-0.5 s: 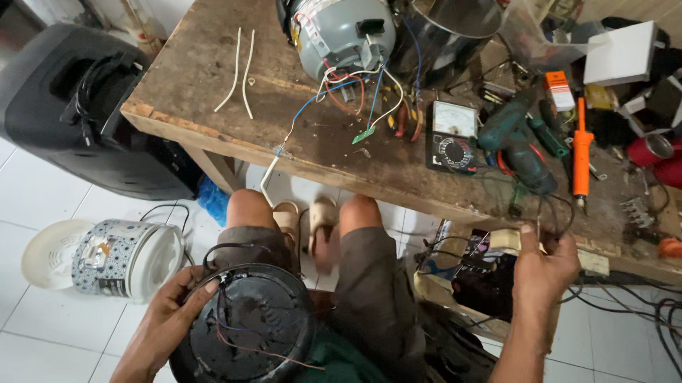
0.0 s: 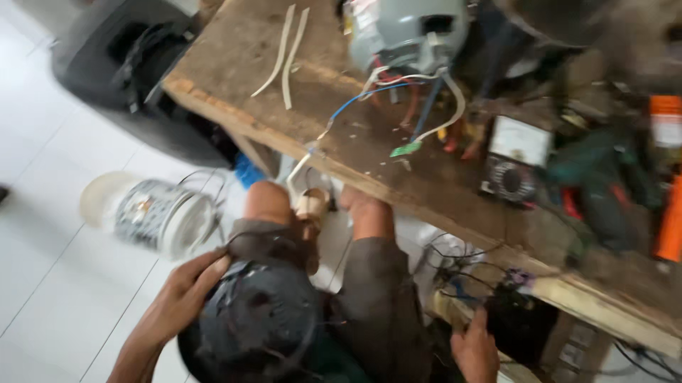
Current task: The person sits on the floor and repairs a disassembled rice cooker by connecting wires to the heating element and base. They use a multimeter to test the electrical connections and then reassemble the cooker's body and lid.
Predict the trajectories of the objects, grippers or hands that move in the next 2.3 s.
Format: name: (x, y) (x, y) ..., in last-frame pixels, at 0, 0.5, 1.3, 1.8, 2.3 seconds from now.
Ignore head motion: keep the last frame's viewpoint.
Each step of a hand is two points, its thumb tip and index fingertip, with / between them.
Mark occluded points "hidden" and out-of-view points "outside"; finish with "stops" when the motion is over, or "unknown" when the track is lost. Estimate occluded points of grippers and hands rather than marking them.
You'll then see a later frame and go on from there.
black round rice cooker base with wires: (254, 322) (279, 332) (275, 351) (274, 342) (274, 331)
multimeter test probes with leads: (465, 317) (408, 261) (384, 282) (360, 303) (353, 294)
left hand: (227, 266)/(238, 273) (264, 264)/(247, 289) (276, 273)/(270, 291) (266, 274)/(275, 278) (271, 267)/(285, 261)
right hand: (460, 335)/(480, 315) (411, 274)/(409, 260) (316, 303)/(317, 303) (352, 319)/(341, 298) (353, 304)/(339, 286)

